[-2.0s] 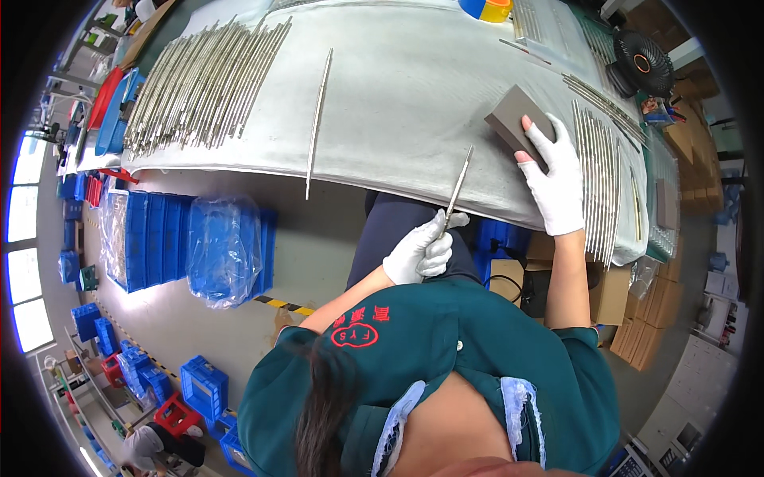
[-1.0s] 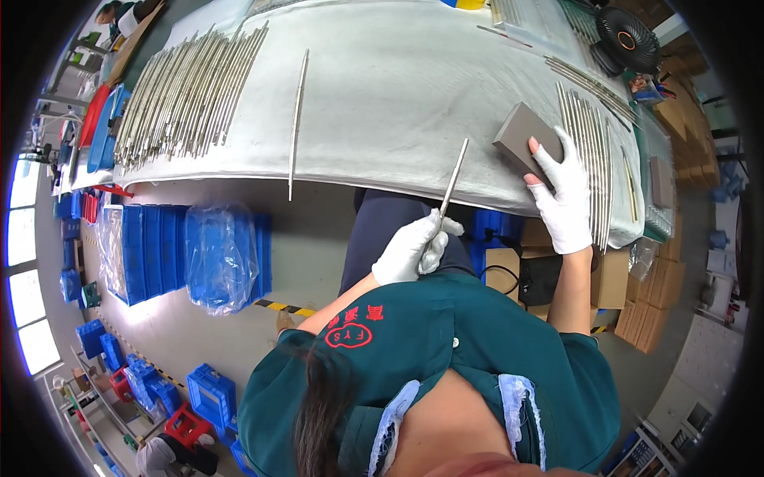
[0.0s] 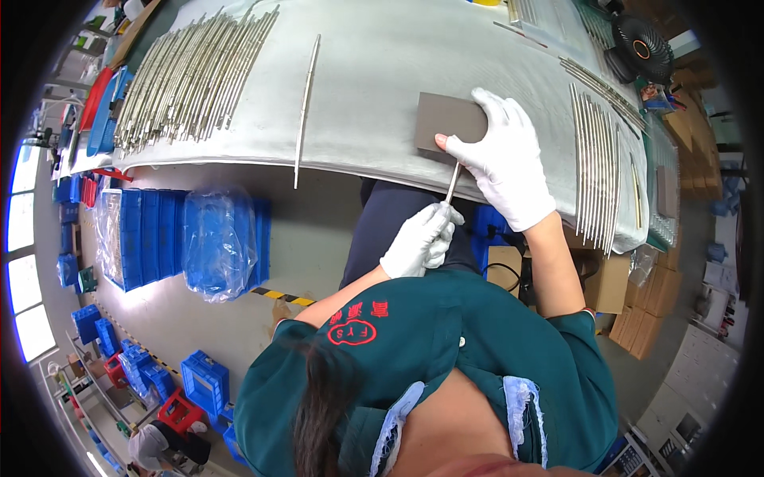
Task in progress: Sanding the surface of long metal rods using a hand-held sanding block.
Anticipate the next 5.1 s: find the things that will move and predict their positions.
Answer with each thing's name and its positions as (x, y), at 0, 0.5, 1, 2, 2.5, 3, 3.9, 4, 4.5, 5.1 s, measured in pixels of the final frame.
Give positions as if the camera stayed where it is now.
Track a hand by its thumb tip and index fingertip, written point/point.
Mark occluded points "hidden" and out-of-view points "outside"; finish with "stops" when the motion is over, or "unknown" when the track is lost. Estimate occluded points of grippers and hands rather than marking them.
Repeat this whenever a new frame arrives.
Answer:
grey sanding block: (451, 126) (520, 146) (474, 133) (514, 128) (513, 128) (433, 135) (456, 141) (454, 143) (507, 152) (491, 148)
long metal rod: (451, 188) (448, 191) (445, 192) (440, 195) (447, 169) (445, 184) (450, 180) stops
left hand: (445, 203)/(460, 219) (435, 200)/(459, 214) (429, 200)/(457, 209) (418, 223)/(445, 235) (430, 197)/(455, 217) (432, 198)/(461, 203) (438, 198)/(461, 200) (438, 198)/(462, 203) (437, 196)/(470, 207) (442, 193)/(457, 215)
right hand: (472, 153)/(452, 134) (520, 180)/(527, 138) (489, 169)/(469, 146) (511, 165)/(517, 127) (511, 161)/(518, 125) (459, 165)/(435, 150) (480, 181)/(459, 156) (473, 178)/(446, 156) (520, 189)/(503, 161) (502, 180)/(485, 160)

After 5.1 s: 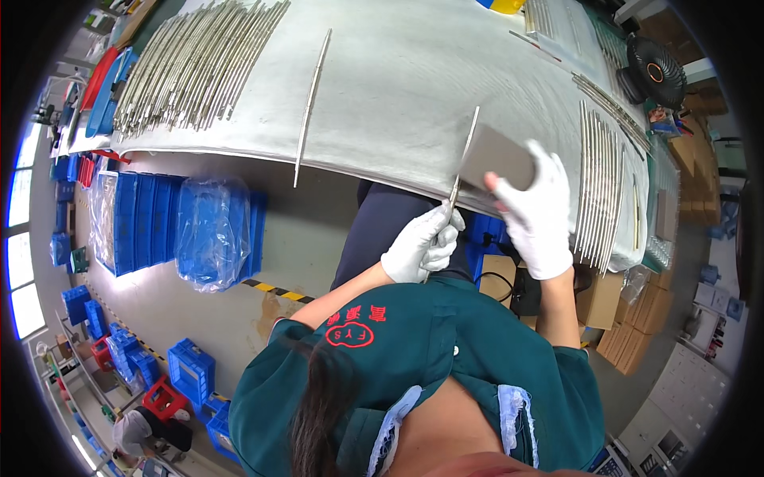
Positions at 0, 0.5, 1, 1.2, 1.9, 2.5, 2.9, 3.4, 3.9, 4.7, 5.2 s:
grey sanding block: (497, 161) (458, 149) (455, 139) (490, 160) (467, 139) (491, 148) (500, 159) (553, 173) (489, 159) (465, 139) (448, 149)
long metal rod: (455, 191) (457, 191) (460, 188) (462, 187) (467, 178) (478, 185) (476, 192) (465, 180) (461, 186) (463, 187) (454, 193)
left hand: (443, 201)/(456, 225) (446, 201)/(464, 224) (453, 196)/(471, 210) (454, 199)/(472, 213) (457, 188)/(473, 207) (470, 187)/(485, 206) (478, 194)/(492, 213) (455, 188)/(478, 205) (456, 188)/(473, 205) (454, 190)/(477, 208) (446, 189)/(470, 209)
right hand: (504, 194)/(490, 173) (471, 181)/(456, 161) (470, 173)/(456, 152) (494, 195)/(481, 172) (478, 178)/(463, 153) (499, 185)/(486, 161) (507, 196)/(495, 170) (546, 215)/(544, 188) (503, 191)/(483, 172) (484, 181)/(468, 157) (469, 181)/(449, 163)

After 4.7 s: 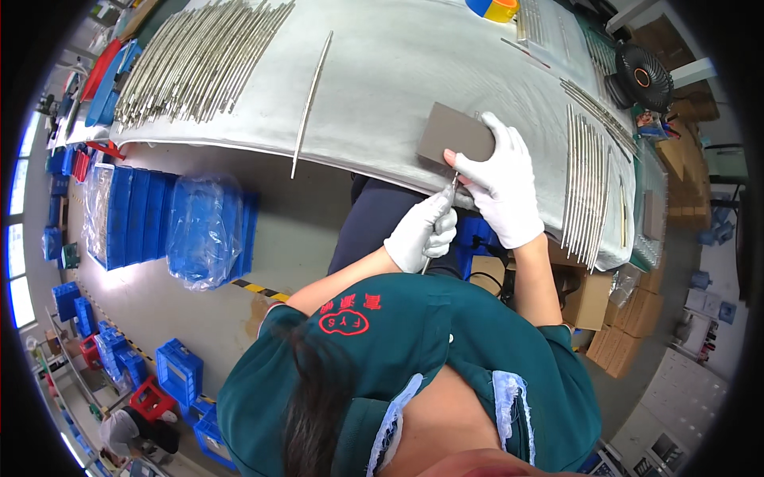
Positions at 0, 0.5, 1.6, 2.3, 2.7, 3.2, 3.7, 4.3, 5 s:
grey sanding block: (456, 137) (440, 147) (517, 127) (451, 134) (512, 143) (507, 142) (533, 143) (444, 138) (488, 142)
long metal rod: (454, 184) (445, 189) (439, 186) (439, 196) (438, 199) (439, 200) (435, 203) stops
left hand: (446, 187)/(468, 204) (438, 186)/(461, 205) (423, 191)/(455, 206) (423, 210)/(449, 221) (423, 210)/(448, 220) (424, 208)/(448, 219) (422, 212)/(447, 223) (414, 210)/(432, 234) (421, 210)/(438, 230)
right hand: (474, 178)/(459, 154) (460, 178)/(441, 159) (512, 168)/(518, 132) (462, 159)/(448, 142) (517, 179)/(507, 156) (511, 178)/(499, 152) (534, 182)/(527, 153) (460, 167)/(442, 145) (482, 165)/(482, 144)

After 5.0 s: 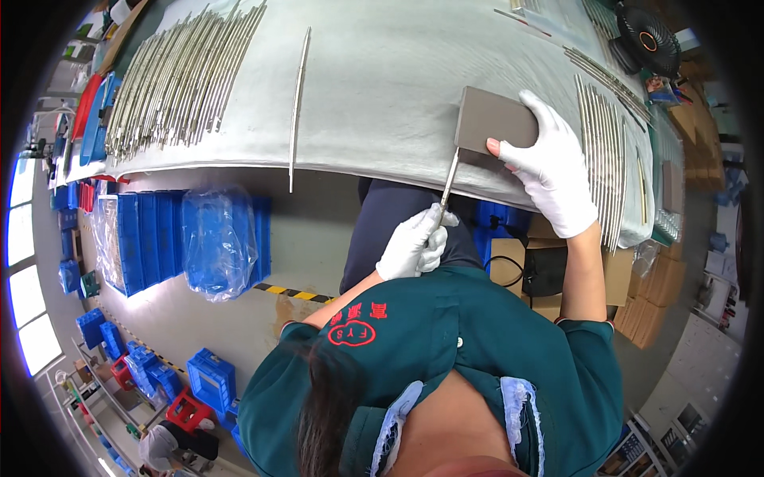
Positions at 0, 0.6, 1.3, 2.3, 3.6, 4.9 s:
grey sanding block: (497, 124) (475, 124) (521, 115) (447, 124) (509, 124) (509, 124)
long metal rod: (445, 194) (447, 193) (440, 191) (437, 188) (570, 156) hidden
left hand: (433, 203)/(452, 221) (437, 202)/(454, 219) (427, 197)/(447, 219) (427, 200)/(446, 210) (444, 189)/(446, 215) (372, 171)/(392, 185)
right hand: (492, 151)/(490, 129) (495, 153)/(472, 136) (524, 149)/(520, 115) (475, 161)/(455, 137) (565, 131)/(576, 122) (552, 256)/(535, 263)

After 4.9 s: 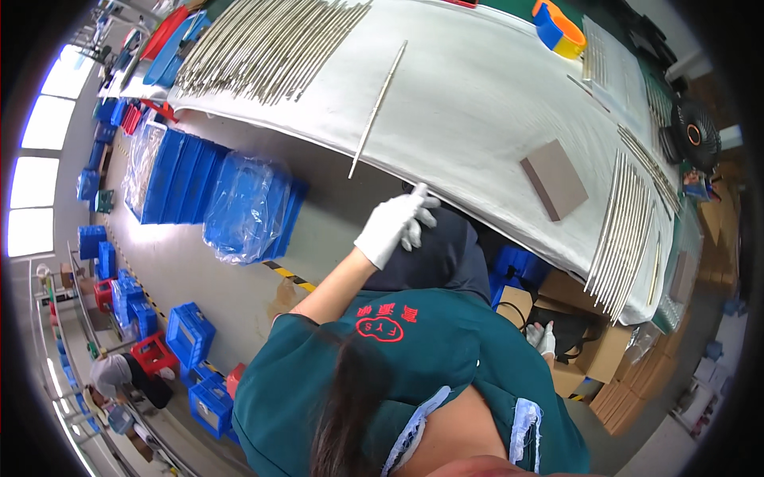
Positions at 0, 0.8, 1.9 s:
long metal rod: (377, 109) (379, 105) (479, 164)
left hand: (423, 186)/(434, 205) (366, 144)/(389, 174) (448, 218)/(442, 260)
right hand: (553, 320)/(535, 322) (518, 293)/(502, 283) (552, 201)/(588, 169)

